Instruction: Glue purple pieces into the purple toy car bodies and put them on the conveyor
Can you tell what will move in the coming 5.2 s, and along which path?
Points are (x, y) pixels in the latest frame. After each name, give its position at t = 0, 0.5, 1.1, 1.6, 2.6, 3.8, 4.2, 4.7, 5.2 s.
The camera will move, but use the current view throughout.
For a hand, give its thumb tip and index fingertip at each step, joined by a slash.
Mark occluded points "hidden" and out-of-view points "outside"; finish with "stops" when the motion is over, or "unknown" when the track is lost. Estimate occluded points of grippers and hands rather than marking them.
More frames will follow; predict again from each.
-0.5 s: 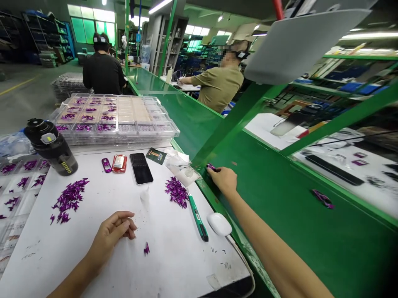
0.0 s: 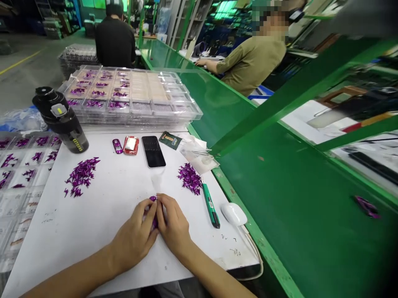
purple toy car body: (152, 210) (144, 201) (136, 195) (135, 203) (132, 197) stops
white glue bottle with thin nozzle: (157, 180) (157, 180) (157, 180) (157, 180) (168, 228) (159, 171) (149, 177) stops
small purple piece: hidden hidden hidden hidden hidden hidden hidden (177, 174) (135, 195)
left hand: (155, 226)/(159, 201) (146, 210)/(145, 191) (138, 199)/(135, 192) (143, 203)/(141, 185) (142, 203)/(137, 182) (139, 200)/(135, 184) (141, 201)/(138, 187) (142, 201)/(136, 189) (128, 186)/(135, 184)
right hand: (161, 202)/(157, 197) (147, 202)/(151, 193) (151, 197)/(152, 192) (159, 176)/(167, 176) (147, 214)/(158, 229) (152, 175)/(156, 170) (173, 179)/(170, 173) (176, 175)/(175, 174) (141, 194)/(136, 194)

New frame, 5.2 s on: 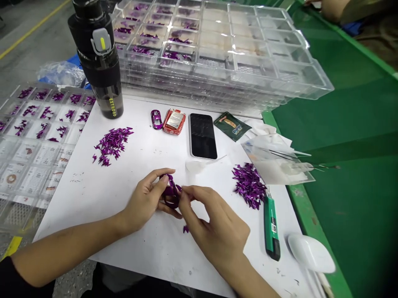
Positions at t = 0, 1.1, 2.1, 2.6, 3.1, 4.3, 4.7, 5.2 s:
white glue bottle with thin nozzle: (195, 166) (195, 166) (195, 166) (201, 173) hidden (237, 182) (197, 170) (197, 170)
left hand: (171, 175)/(176, 172) (171, 180)/(175, 181) (174, 189)/(179, 170) (181, 199)/(174, 180) (187, 207)/(174, 176) (179, 197)/(175, 176) (184, 205)/(177, 188) (178, 209)/(179, 194)
right hand: (187, 191)/(183, 191) (165, 193)/(168, 184) (182, 198)/(187, 182) (197, 173)/(197, 163) unknown

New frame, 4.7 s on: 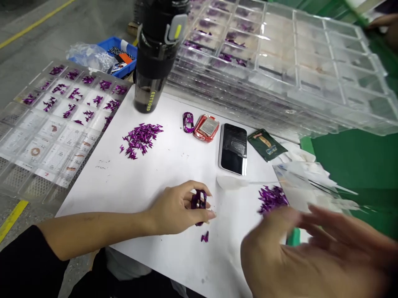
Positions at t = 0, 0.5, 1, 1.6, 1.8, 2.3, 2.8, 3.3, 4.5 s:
purple toy car body: (198, 204) (196, 205) (198, 205) (198, 204) (201, 206) (200, 205) (204, 220) (216, 245) outside
small purple piece: hidden (150, 142) (232, 201) (218, 212) (211, 209) (208, 209) hidden hidden hidden
left hand: (219, 217)/(210, 198) (210, 219)/(210, 203) (214, 220)/(210, 199) (219, 226)/(214, 197) (216, 222)/(214, 189) (208, 220)/(209, 185) (210, 231)/(214, 187) (211, 250)/(227, 211) outside
right hand: (262, 202)/(309, 196) (152, 145)/(150, 146) (228, 203)/(235, 198) (220, 217)/(222, 208) (213, 217)/(216, 208) (205, 215)/(207, 207) (210, 226)/(215, 201) (218, 255)/(230, 239) (211, 244)/(200, 248)

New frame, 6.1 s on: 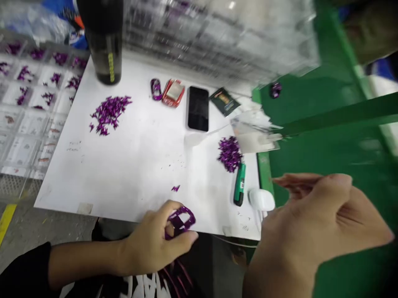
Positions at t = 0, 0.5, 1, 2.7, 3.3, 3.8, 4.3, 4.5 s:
purple toy car body: (180, 222) (191, 163) (184, 155) (182, 162) (203, 151) (225, 135) (217, 139) (214, 141)
thin metal needle: hidden (289, 128) hidden (209, 156) (326, 131) hidden hidden hidden
left hand: (197, 235)/(190, 224) (184, 169)/(187, 163) (174, 164)/(186, 156) (187, 171)/(184, 162) (192, 169)/(198, 154) (186, 151)/(188, 132) (190, 150)/(188, 133) (191, 149)/(187, 132)
right hand: (325, 173)/(289, 181) (296, 128)/(297, 126) unknown

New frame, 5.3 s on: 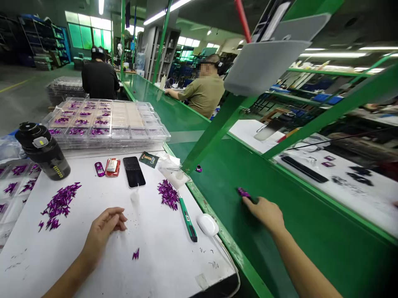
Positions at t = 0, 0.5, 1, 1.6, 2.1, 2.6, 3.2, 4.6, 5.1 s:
purple toy car body: (244, 195) (278, 190) (278, 190) hidden hidden hidden hidden hidden hidden
purple toy car body: (199, 169) (201, 171) (117, 225) (115, 224) (115, 221) (115, 221) (113, 221) (115, 223) (115, 220)
white glue bottle with thin nozzle: (135, 198) (135, 198) (135, 198) (151, 212) (146, 246) (144, 241) (147, 235) (122, 197) (122, 197)
small purple piece: hidden hidden hidden hidden hidden hidden hidden (154, 185) (124, 208)
left hand: (118, 212)/(124, 212) (125, 223)/(130, 224) (120, 218)/(122, 209) (122, 219)/(121, 201) (124, 224)/(122, 200) (123, 223)/(122, 201) (123, 224)/(122, 202) (122, 218)/(120, 207) (108, 207)/(116, 203)
right hand: (232, 190)/(237, 191) (201, 166)/(206, 165) (121, 236)/(120, 233) (143, 200)/(143, 205) (130, 233)/(138, 250) (132, 231)/(139, 249) (135, 232)/(145, 243) (154, 189)/(153, 185) (129, 212)/(124, 208)

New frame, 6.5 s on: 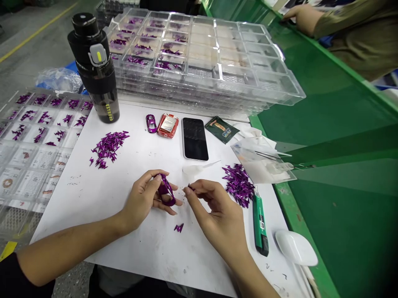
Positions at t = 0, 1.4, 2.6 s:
left hand: (164, 175)/(169, 175) (168, 180)/(172, 180) (170, 181)/(174, 180)
right hand: (188, 190)/(190, 185) (166, 198)/(168, 183) (161, 193)/(167, 185)

